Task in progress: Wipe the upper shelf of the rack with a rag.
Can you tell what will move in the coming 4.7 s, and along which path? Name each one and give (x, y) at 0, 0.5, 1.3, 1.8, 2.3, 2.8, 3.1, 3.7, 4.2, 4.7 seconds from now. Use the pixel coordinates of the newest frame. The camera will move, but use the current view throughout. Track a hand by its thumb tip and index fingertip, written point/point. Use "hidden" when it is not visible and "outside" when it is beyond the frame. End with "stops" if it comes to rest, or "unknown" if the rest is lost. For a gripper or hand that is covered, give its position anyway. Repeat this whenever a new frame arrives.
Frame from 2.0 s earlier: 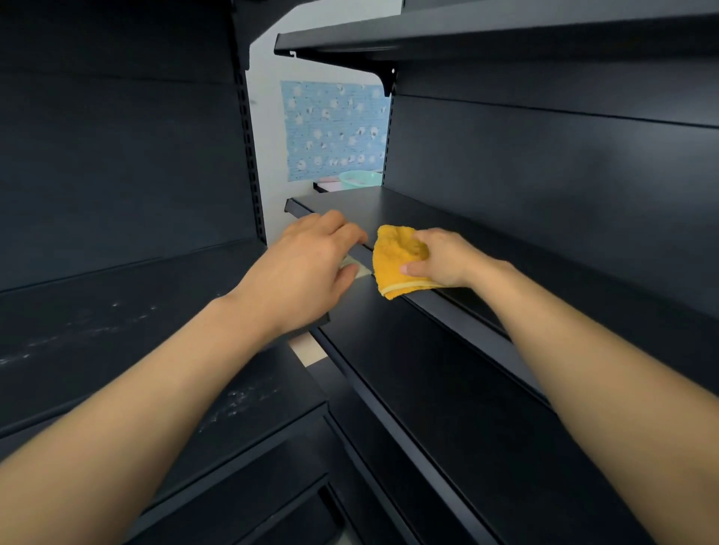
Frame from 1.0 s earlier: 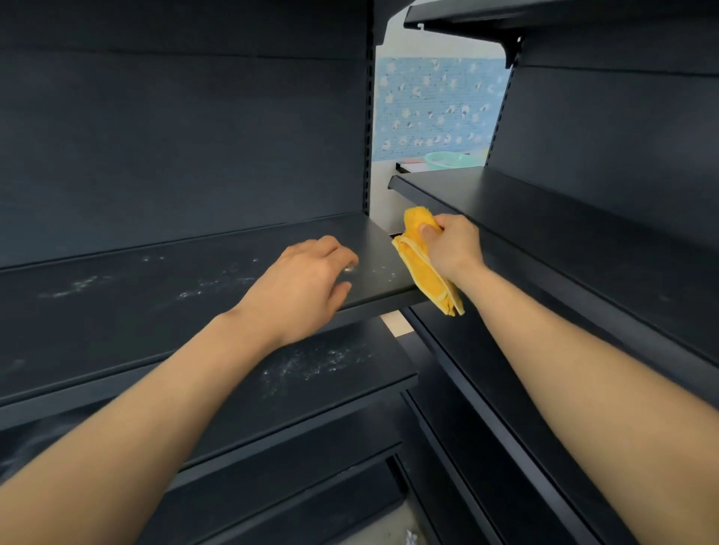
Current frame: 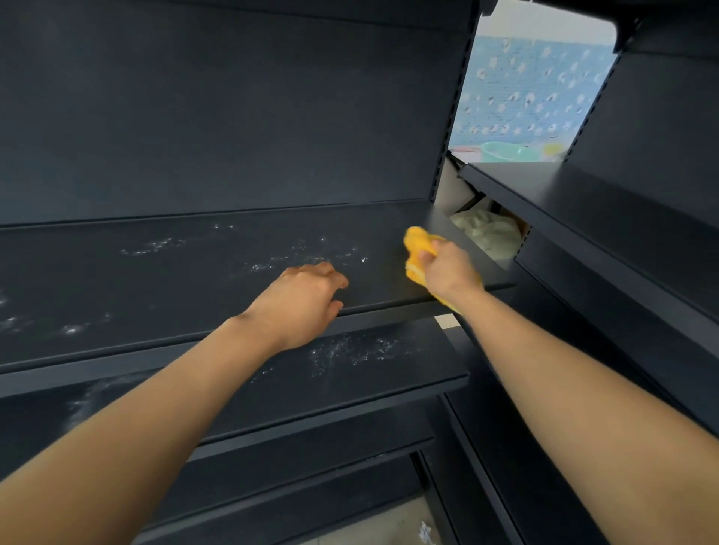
yellow rag: (429, 261) (382, 251) (366, 253) (384, 259) (323, 267) (355, 254) (356, 241) (394, 226) (358, 226) (428, 225)
left hand: (341, 297)/(346, 276) (337, 299)/(346, 290) (281, 297)/(279, 288) (265, 303)/(251, 296) (266, 303)/(259, 292) (280, 289)/(269, 250) (291, 278)/(271, 235) (329, 263)/(305, 225) (320, 259)/(298, 226) (350, 262)/(332, 229)
right hand: (425, 250)/(430, 254) (354, 248)/(361, 236) (325, 253)/(350, 231) (348, 260)/(377, 236) (279, 271)/(305, 242) (317, 257)/(345, 225) (319, 242)/(344, 213) (375, 222)/(385, 205) (330, 221)/(338, 203) (407, 221)/(416, 208)

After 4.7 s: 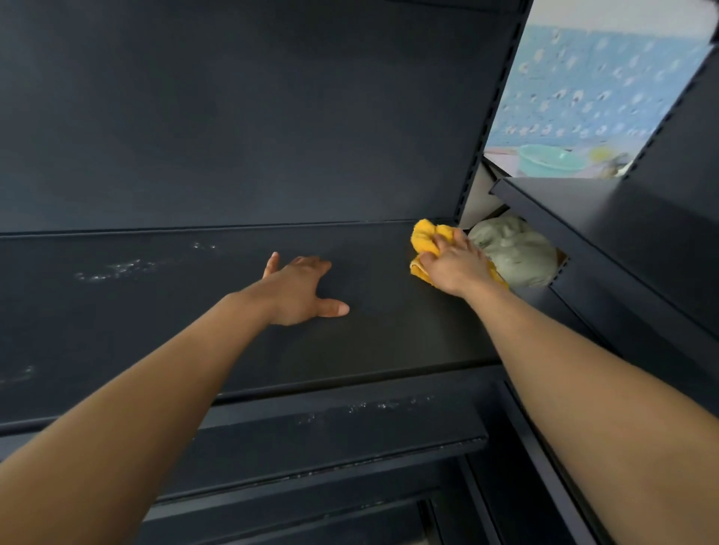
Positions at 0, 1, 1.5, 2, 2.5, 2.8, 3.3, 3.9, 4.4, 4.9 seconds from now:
yellow rag: (449, 255) (252, 308) (112, 330) (232, 309) (110, 324) outside (21, 341) (54, 327) (242, 274) (156, 256)
left hand: (346, 305)/(329, 258) (86, 382)/(96, 307) outside (32, 384)/(38, 308) outside outside outside outside (68, 316)/(71, 252) (49, 319)/(50, 265)
right hand: (424, 250)/(436, 232) (211, 305)/(242, 272) (48, 333)/(98, 287) (184, 308)/(224, 268) (39, 325)/(103, 281) outside outside/(26, 295) outside/(55, 282) (204, 272)/(248, 242) (111, 255)/(134, 229)

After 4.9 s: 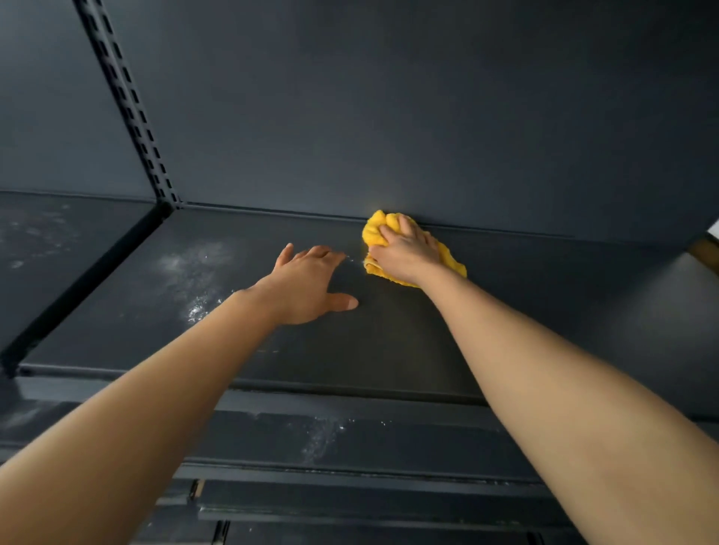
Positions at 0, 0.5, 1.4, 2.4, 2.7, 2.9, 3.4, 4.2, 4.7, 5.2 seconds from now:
yellow rag: (404, 248) (423, 260) (310, 296) (252, 249) (177, 260) (198, 273) (170, 290) (127, 293) (153, 298) (122, 241)
left hand: (359, 297)/(343, 247) (338, 300)/(323, 255) (143, 345)/(139, 272) (123, 311)/(113, 250) (99, 313)/(93, 255) (74, 306)/(76, 270) (44, 322)/(64, 274) outside/(35, 278) outside/(22, 280) outside/(6, 230)
right hand: (374, 244)/(381, 220) (394, 255)/(407, 233) (272, 288)/(304, 257) (210, 249)/(237, 219) (132, 263)/(149, 237) (160, 268)/(183, 242) (118, 285)/(159, 252) (78, 286)/(120, 254) (109, 286)/(155, 259) (80, 227)/(115, 211)

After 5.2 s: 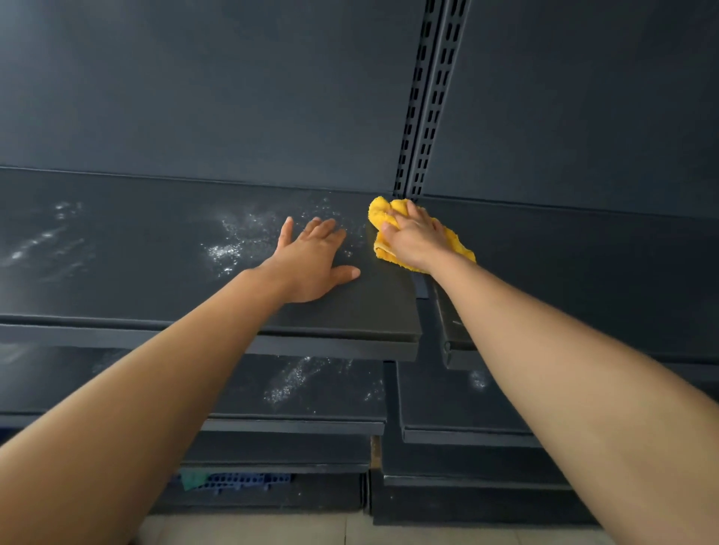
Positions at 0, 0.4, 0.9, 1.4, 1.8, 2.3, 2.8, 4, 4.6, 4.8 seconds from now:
yellow rag: (411, 234) (362, 228) (462, 278) (294, 253) (360, 264) (265, 259) (335, 227) (213, 234) (215, 251) (158, 246)
left hand: (356, 267)/(343, 225) (317, 262)/(302, 217) (370, 298)/(368, 248) (235, 291)/(225, 237) (217, 294)/(203, 245) (190, 294)/(184, 249) (210, 245)/(201, 214) (134, 250)/(145, 215) (88, 281)/(108, 231) (66, 276)/(84, 227)
right hand: (387, 222)/(391, 206) (336, 229)/(336, 207) (437, 267)/(444, 243) (258, 253)/(270, 226) (318, 258)/(352, 233) (228, 254)/(258, 225) (297, 220)/(336, 199) (174, 230)/(191, 209) (170, 243)/(206, 218) (113, 240)/(147, 216)

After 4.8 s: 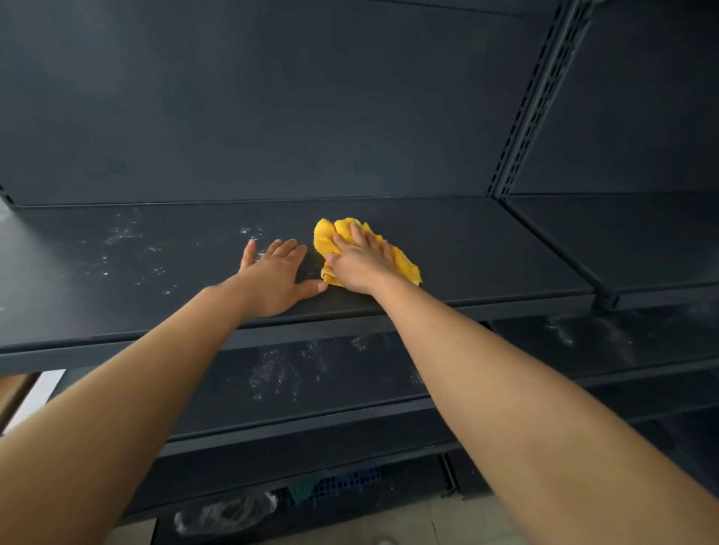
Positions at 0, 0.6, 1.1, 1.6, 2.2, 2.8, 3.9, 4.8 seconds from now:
yellow rag: (359, 253) (426, 258) (281, 261) (362, 252) (388, 217) (240, 231) (243, 270) (166, 220)
left hand: (324, 281)/(304, 243) (332, 286)/(314, 245) (231, 299)/(206, 263) (261, 286)/(238, 250) (318, 257)/(300, 233) (219, 259)/(203, 236) (138, 322)/(120, 286) (88, 257)/(66, 229)
right hand: (330, 251)/(337, 230) (395, 256)/(407, 233) (253, 263)/(258, 237) (332, 253)/(346, 228) (364, 217)/(374, 198) (216, 235)/(203, 220) (213, 270)/(226, 245) (134, 226)/(144, 202)

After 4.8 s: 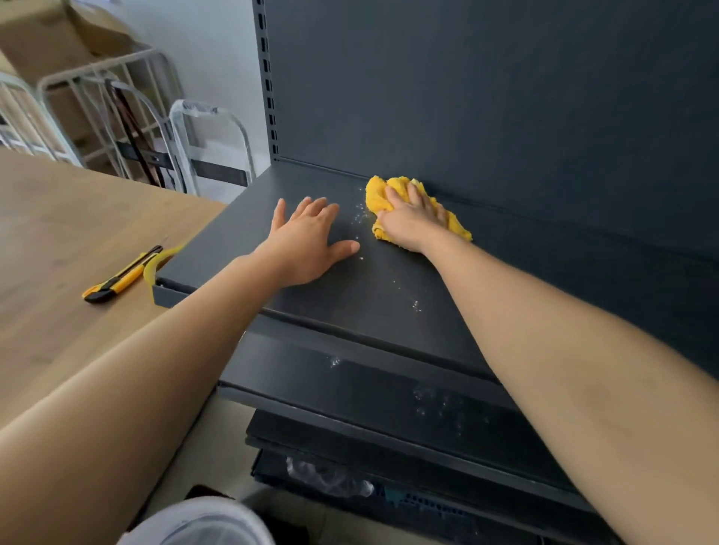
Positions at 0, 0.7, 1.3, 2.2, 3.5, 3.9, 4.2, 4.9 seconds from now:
yellow rag: (409, 210) (353, 228) (474, 298) (358, 216) (334, 238) (297, 215) (248, 261) (419, 352)
left hand: (356, 240)/(336, 201) (334, 263)/(312, 223) (348, 323)/(327, 270) (291, 261)/(274, 220) (256, 282)/(238, 209) (247, 280)/(226, 204) (149, 272)/(177, 205) (252, 336)/(265, 294)
right hand: (383, 210)/(391, 184) (331, 231)/(319, 207) (437, 295)/(448, 259) (330, 213)/(330, 190) (304, 237)/(308, 208) (270, 218)/(263, 195) (208, 263)/(197, 240) (384, 353)/(376, 306)

